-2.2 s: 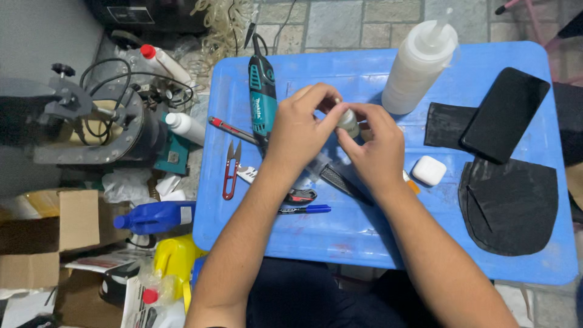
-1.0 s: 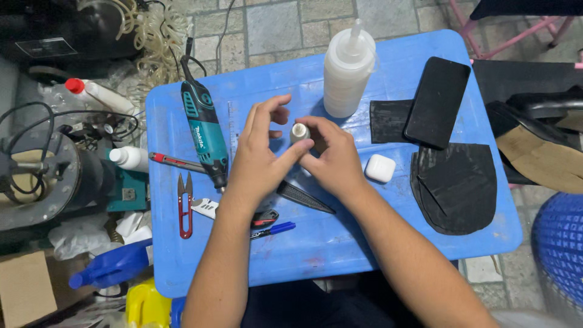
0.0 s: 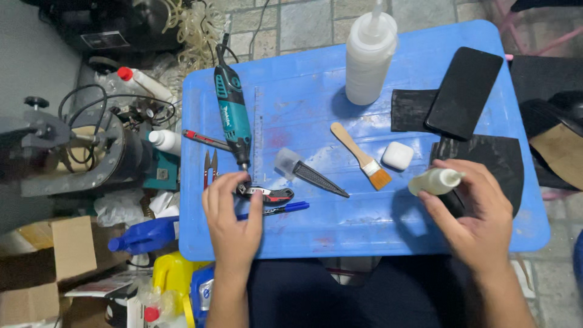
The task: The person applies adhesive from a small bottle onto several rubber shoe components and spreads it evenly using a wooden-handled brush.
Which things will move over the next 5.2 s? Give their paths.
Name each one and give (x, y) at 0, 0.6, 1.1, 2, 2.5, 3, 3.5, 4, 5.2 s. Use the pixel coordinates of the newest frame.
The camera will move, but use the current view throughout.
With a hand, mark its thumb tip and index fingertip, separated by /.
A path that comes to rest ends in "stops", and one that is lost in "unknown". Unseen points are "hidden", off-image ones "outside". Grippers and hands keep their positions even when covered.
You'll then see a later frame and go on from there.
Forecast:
small adhesive bottle: (434, 182) (547, 220) (548, 225) (406, 164) (357, 128) (402, 107) (393, 111) (369, 122) (358, 116)
wooden-handled brush: (361, 157) (361, 157) (361, 157) (361, 157) (361, 157) (364, 156) (307, 118) (287, 113) (284, 105)
square black rubber piece: (455, 153) (481, 190) (432, 178) (312, 117) stops
black pointed sheath with grey end: (311, 174) (311, 174) (311, 174) (313, 188) stops
folding utility knife: (259, 192) (259, 192) (259, 192) (240, 180) (225, 166) (251, 181) stops
left hand: (257, 192)/(244, 175) (497, 207)/(473, 164) (415, 182)/(405, 168) (312, 165)/(289, 139) (293, 179)/(287, 156) (358, 151)/(362, 147) (296, 129)/(301, 113) (276, 105)/(276, 107) (267, 99)/(271, 102)
right hand: (424, 196)/(439, 167) (530, 223)/(561, 213) (532, 228)/(563, 217) (398, 176)/(408, 148) (354, 139)/(355, 112) (396, 118)/(405, 93) (388, 127)/(395, 90) (364, 136)/(370, 107) (353, 128)/(353, 101)

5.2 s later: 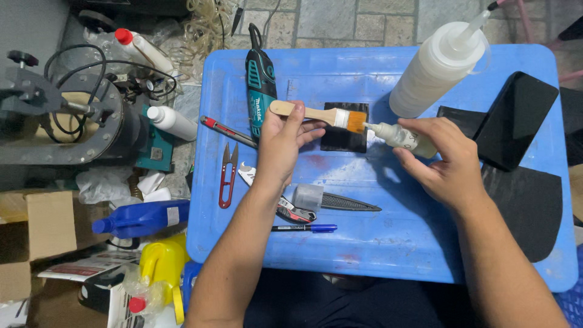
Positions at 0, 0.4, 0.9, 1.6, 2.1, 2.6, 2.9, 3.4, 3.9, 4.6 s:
small adhesive bottle: (405, 139) (400, 140) (398, 138) (402, 136) (404, 135) (402, 141) (407, 133) (405, 136) (407, 141) (418, 128)
right hand: (396, 151)/(403, 121) (393, 152)/(398, 123) (392, 149)/(396, 120) (395, 147)/(399, 119) (397, 146)/(403, 118) (397, 152)/(401, 123) (399, 142)/(405, 116) (397, 146)/(405, 119) (399, 150)/(406, 125) (408, 139)/(429, 111)

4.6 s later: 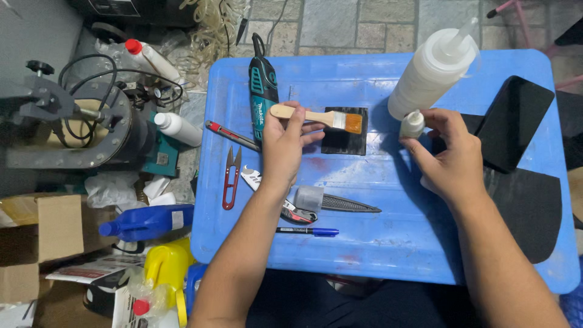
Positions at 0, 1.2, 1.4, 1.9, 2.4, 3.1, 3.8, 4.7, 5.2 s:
small adhesive bottle: (412, 128) (391, 144) (397, 141) (431, 125) (468, 76) stops
wooden-handled brush: (319, 117) (319, 120) (319, 120) (319, 116) (317, 114) (316, 116) (399, 135) (395, 124) (373, 137)
square black rubber piece: (344, 133) (344, 133) (344, 133) (344, 133) (344, 133) (344, 133) (341, 130) (341, 142) (342, 147)
left hand: (299, 109)/(298, 105) (298, 112)/(300, 110) (299, 112)/(300, 110) (297, 110)/(297, 106) (296, 107)/(295, 104) (318, 114)/(302, 111) (352, 136)/(319, 116) (322, 109)/(340, 118) (331, 117)/(348, 130)
right hand: (403, 140)/(422, 113) (394, 158)/(388, 130) (393, 154)/(393, 124) (421, 133)/(441, 114) (458, 88)/(475, 72) (327, 122)/(325, 94) (388, 141)/(389, 125) (391, 127)/(400, 109) (369, 141)/(379, 119)

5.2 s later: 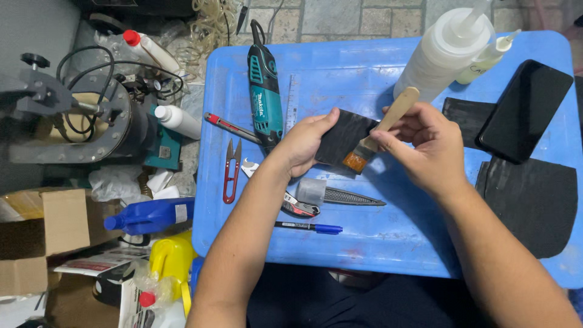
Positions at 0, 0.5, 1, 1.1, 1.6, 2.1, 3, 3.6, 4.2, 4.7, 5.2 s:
wooden-handled brush: (381, 131) (384, 135) (387, 135) (386, 136) (425, 113) (378, 139) (382, 140) (371, 140) (414, 116) (367, 137) (389, 121)
square black rubber piece: (347, 141) (350, 141) (349, 142) (350, 145) (354, 152) (351, 147) (353, 146) (354, 147) (358, 159) (359, 149) (366, 157)
left hand: (336, 110)/(354, 123) (335, 111)/(353, 124) (333, 104)/(351, 119) (327, 97)/(351, 113) (329, 96)/(366, 133) (318, 91)/(365, 125) (316, 90)/(363, 124) (318, 91)/(368, 125) (327, 98)/(369, 142) (315, 92)/(370, 130) (317, 96)/(375, 134)
right hand: (376, 136)/(386, 111) (379, 143)/(388, 122) (384, 143)/(392, 118) (382, 141)/(392, 120) (415, 116)/(436, 104) (373, 144)/(383, 120) (377, 148)/(388, 124) (365, 150)/(374, 122) (401, 120)/(424, 103) (364, 143)/(374, 116) (382, 125)/(399, 103)

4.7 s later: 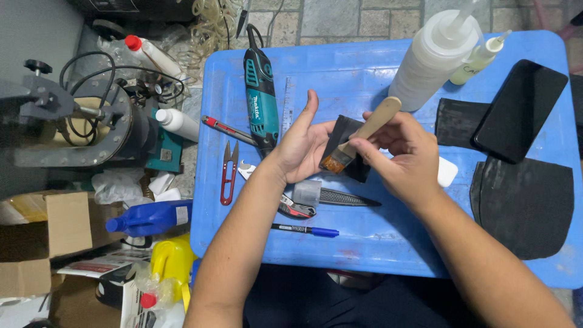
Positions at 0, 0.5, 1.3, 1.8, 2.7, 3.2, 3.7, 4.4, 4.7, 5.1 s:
wooden-handled brush: (360, 136) (381, 119) (424, 102) (401, 112) (404, 119) (406, 118) (436, 98) (561, 152) (510, 225) (468, 247)
square black rubber piece: (349, 148) (356, 156) (356, 154) (352, 153) (347, 140) (346, 141) (346, 145) (353, 95) (380, 120) (380, 120)
left hand: (307, 91)/(364, 128) (309, 95)/(369, 132) (313, 94)/(367, 130) (311, 92)/(367, 127) (303, 91)/(361, 119) (302, 91)/(360, 118) (306, 92)/(356, 120) (356, 51)/(315, 19) (434, 215)/(429, 202) (446, 256)/(480, 239)
right hand: (356, 142)/(366, 115) (374, 123)/(391, 100) (411, 103)/(439, 100) (393, 117)/(412, 107) (399, 127)/(413, 106) (401, 122)/(416, 108) (424, 101)/(450, 98) (566, 150)/outside (496, 241)/(527, 237) (438, 274)/(475, 257)

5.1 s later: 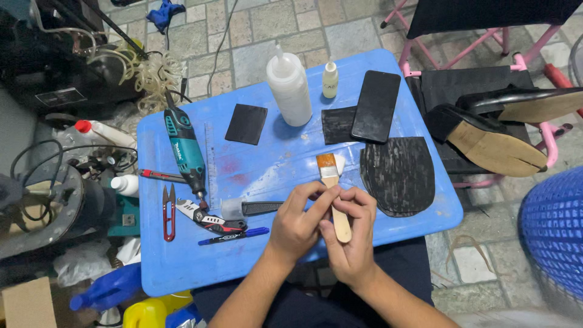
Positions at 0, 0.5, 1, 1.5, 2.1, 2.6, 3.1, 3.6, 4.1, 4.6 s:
small adhesive bottle: (330, 80) (330, 80) (330, 80) (330, 80) (330, 80) (330, 80) (355, 84) (367, 107) stops
wooden-handled brush: (334, 196) (296, 179) (271, 163) (258, 160) (247, 154) (285, 132) (297, 125) (308, 127) stops
black smartphone: (375, 107) (375, 107) (380, 101) (380, 114) (282, 178) (301, 193) stops
left hand: (328, 208)/(334, 186) (306, 184)/(301, 170) (277, 168)/(271, 157) (263, 163)/(257, 153) (250, 158)/(247, 146) (283, 135)/(284, 126) (296, 126)/(296, 120) (307, 129)/(304, 123) stops
right hand: (324, 222)/(339, 200) (348, 213)/(360, 187) (352, 114)/(389, 84) (361, 130)/(406, 82) (280, 204)/(295, 155) (331, 103)/(345, 69) (355, 101)/(361, 80) (376, 117)/(371, 94) stops

